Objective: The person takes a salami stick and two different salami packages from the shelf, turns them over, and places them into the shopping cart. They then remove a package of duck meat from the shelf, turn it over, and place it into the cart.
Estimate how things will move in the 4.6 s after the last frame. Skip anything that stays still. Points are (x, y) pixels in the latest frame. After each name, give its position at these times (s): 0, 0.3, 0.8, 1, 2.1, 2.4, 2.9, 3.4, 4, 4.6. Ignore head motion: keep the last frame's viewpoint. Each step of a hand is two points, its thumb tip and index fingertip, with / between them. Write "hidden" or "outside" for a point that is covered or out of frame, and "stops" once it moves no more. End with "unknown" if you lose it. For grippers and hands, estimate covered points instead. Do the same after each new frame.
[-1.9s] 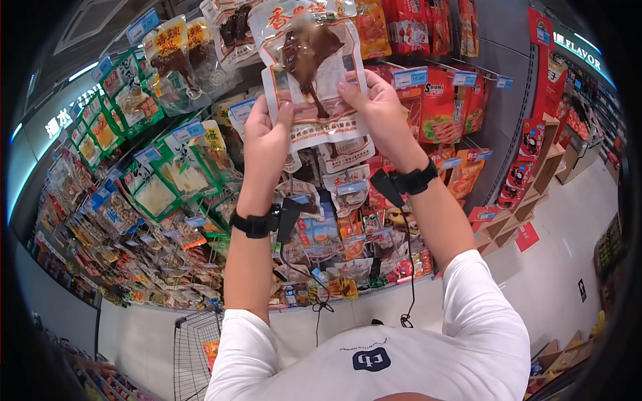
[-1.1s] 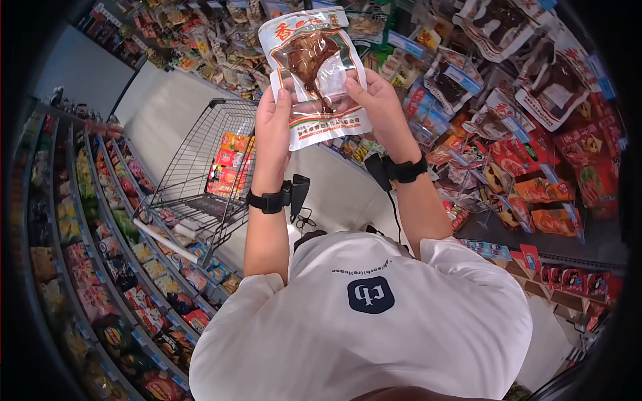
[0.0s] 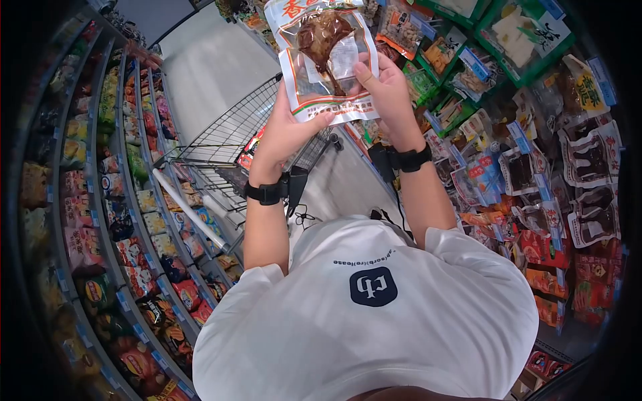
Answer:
clear and white duck meat package: (325, 53) (347, 51) (354, 45) (354, 47) (358, 54) (357, 57) (358, 53) (353, 46) (352, 46) (407, 37)
left hand: (333, 114)/(304, 65) (348, 98)/(324, 63) (360, 99)/(333, 60) (362, 101)/(336, 63) (356, 105)/(353, 91) (354, 97)/(347, 86) (358, 99)/(343, 82) (360, 89)/(329, 64) (360, 92)/(328, 66) (408, 108)/(413, 66)
right hand: (356, 66)/(356, 60) (378, 59)/(374, 55) (384, 58)/(380, 54) (385, 59)/(380, 55) (388, 68)/(383, 61) (380, 100)/(380, 60) (381, 99)/(384, 59) (381, 99)/(385, 60) (380, 99)/(384, 64) (409, 72)/(392, 54)

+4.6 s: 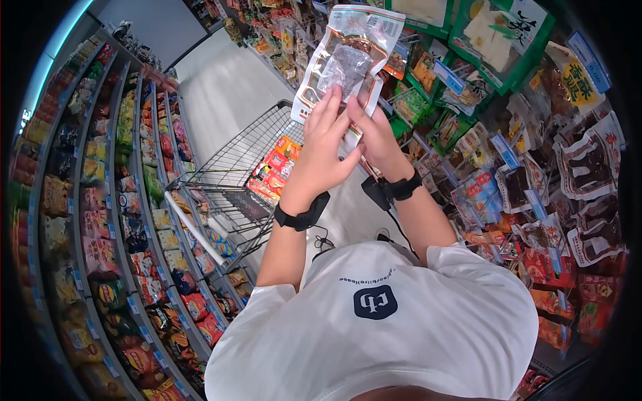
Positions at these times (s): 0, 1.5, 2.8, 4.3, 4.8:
clear and white duck meat package: (347, 68) (351, 91) (284, 87) (303, 87) (301, 87)
left hand: (357, 139)/(354, 97) (339, 113)/(332, 97) (269, 112)/(269, 96) (285, 111)/(301, 117) (285, 112)/(298, 118)
right hand: (349, 104)/(341, 87) (375, 109)/(367, 108) (310, 102)/(303, 102) (328, 101)/(321, 101) (326, 101)/(319, 101)

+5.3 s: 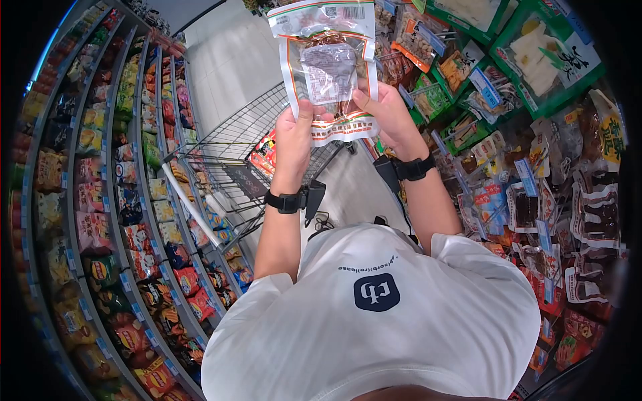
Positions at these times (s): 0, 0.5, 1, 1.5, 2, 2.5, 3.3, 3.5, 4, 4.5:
clear and white duck meat package: (326, 71) (328, 70) (326, 65) (306, 64) (270, 74) (251, 83) (241, 76) (261, 70) (274, 85) (289, 105)
left hand: (302, 100)/(321, 109) (305, 100)/(318, 109) (299, 97)/(316, 106) (275, 97)/(294, 105) (239, 110)/(259, 115) (222, 120)/(241, 121) (245, 111)/(237, 93) (278, 119)/(264, 92) (274, 100)/(276, 99) (293, 117)/(289, 116)
right hand: (354, 94)/(347, 91) (355, 94)/(347, 88) (351, 91)/(344, 86) (327, 90)/(319, 87) (284, 99)/(280, 92) (266, 108)/(263, 103) (245, 104)/(257, 84) (248, 97)/(258, 81) (284, 90)/(282, 90) (306, 113)/(309, 113)

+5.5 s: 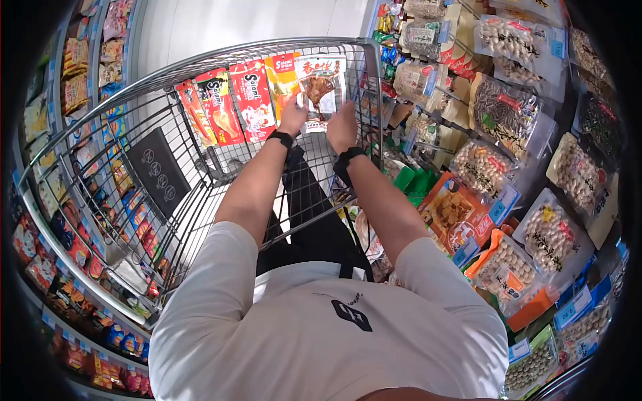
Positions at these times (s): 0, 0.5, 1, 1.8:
clear and white duck meat package: (321, 91) (315, 87) (315, 87) (294, 147)
left hand: (308, 103)/(306, 101) (295, 107)/(295, 102) (300, 110)/(296, 102) (192, 242)/(187, 231)
right hand: (337, 114)/(344, 106) (329, 108)/(343, 92) (310, 116)/(319, 94) (280, 247)/(278, 222)

